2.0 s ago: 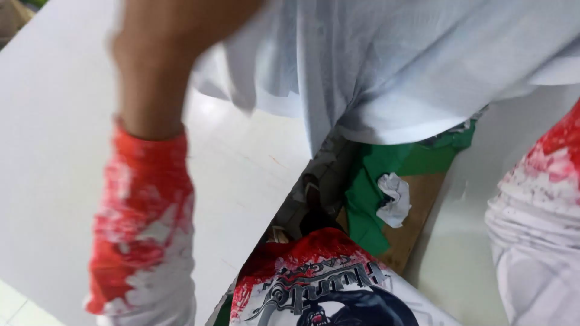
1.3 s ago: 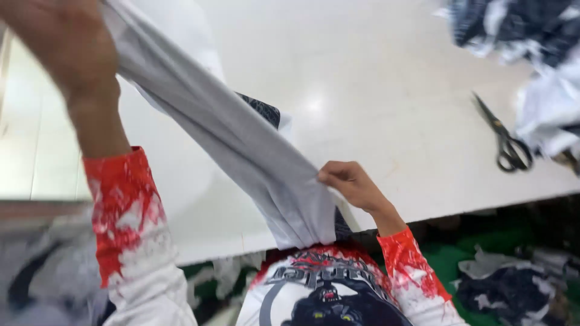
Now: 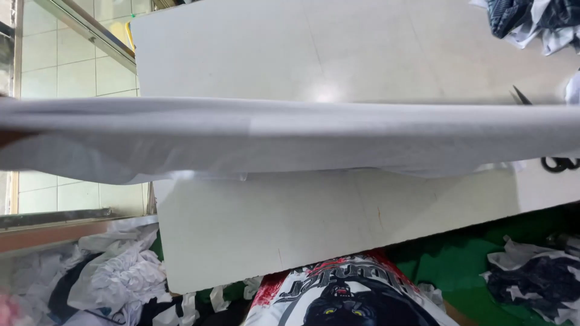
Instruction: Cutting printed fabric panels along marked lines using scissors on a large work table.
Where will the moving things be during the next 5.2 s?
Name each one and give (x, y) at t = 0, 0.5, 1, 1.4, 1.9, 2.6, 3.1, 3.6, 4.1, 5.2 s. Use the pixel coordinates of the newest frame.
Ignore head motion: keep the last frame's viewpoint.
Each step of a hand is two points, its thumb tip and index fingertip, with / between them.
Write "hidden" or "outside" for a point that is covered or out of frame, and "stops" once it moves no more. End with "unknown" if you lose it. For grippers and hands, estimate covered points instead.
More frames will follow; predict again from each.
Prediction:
navy patterned fabric panel: hidden hidden (321, 43) (323, 44) (319, 44) (302, 49) (184, 115) stops
black tailor's scissors: (546, 149) (546, 149) (546, 149) (546, 149) (546, 149) (546, 149) (511, 96) (517, 99) (537, 128) (237, 253)

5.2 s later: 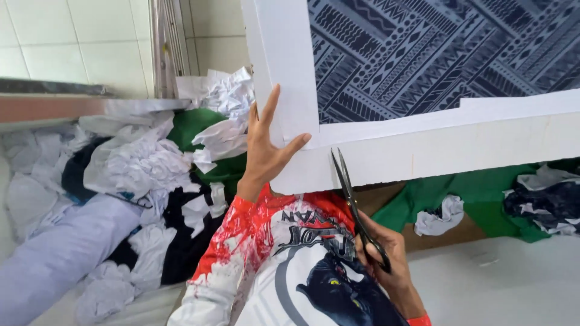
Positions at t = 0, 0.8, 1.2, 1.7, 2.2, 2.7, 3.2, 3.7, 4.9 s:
black tailor's scissors: (353, 206) (331, 189) (330, 175) (325, 161) (321, 141) (318, 122) (315, 102) (313, 81) (304, 12)
white fabric strip: (288, 59) (288, 59) (288, 59) (286, 66) (284, 65) (282, 57) (279, 41) (274, 19) (276, 2)
left hand: (310, 134)/(279, 87) (316, 144)/(273, 82) (317, 148)/(273, 82) (316, 147)/(272, 82) (317, 149)/(272, 81) (316, 149)/(272, 83) (316, 149)/(274, 84) (315, 145)/(274, 83) (295, 132)/(274, 88)
right hand: (369, 246)/(359, 209) (335, 224)/(339, 194) (334, 213)/(338, 183) (332, 192)/(334, 165) (331, 177)/(334, 150) (329, 158)/(332, 131) (329, 139)/(331, 113) (327, 120)/(329, 96) (330, 64)/(320, 61)

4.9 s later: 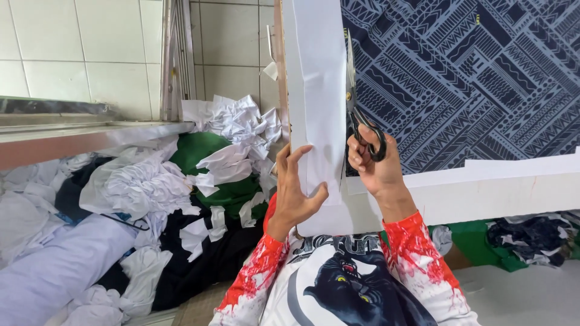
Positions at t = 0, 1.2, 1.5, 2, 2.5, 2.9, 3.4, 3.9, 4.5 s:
black tailor's scissors: (352, 100) (355, 82) (353, 77) (352, 60) (352, 37) (348, 24) (347, 1) outside outside
white fabric strip: (321, 81) (323, 77) (323, 75) (323, 75) (323, 74) (321, 73) (321, 71) stops
right hand: (360, 130)/(351, 126) (364, 109)/(355, 111) (357, 106)/(351, 96) (358, 84)/(352, 71) (362, 60)/(351, 61) (351, 44)/(349, 37) (350, 19)/(351, 22) outside/(355, 4) outside

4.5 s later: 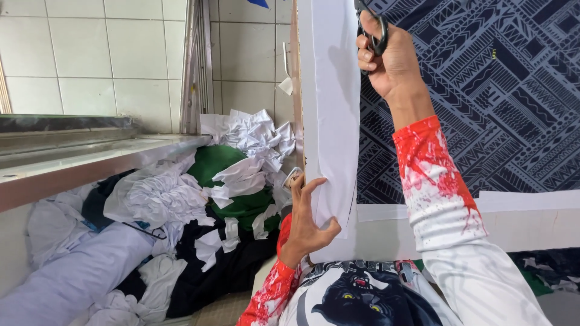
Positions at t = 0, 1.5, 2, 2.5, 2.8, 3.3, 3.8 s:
navy patterned fabric panel: (498, 80) (498, 80) (498, 80) (498, 80) (498, 80) (512, 64) (535, 63)
black tailor's scissors: (370, 20) outside outside (328, 119) (447, 204) (517, 243) (558, 256)
white fabric strip: (336, 100) (336, 98) (332, 85) (312, 96) (268, 133) hidden hidden
left hand: (333, 220)/(325, 183) (331, 220)/(324, 183) (331, 220)/(323, 183) (282, 197)/(277, 196) (263, 182)/(252, 171) (391, 210)/(383, 176) (366, 188)/(355, 188)
right hand: (363, 14)/(369, 26) outside outside (348, 136)/(328, 121) (446, 231)/(442, 205) (504, 266)/(513, 244) (540, 277)/(555, 255)

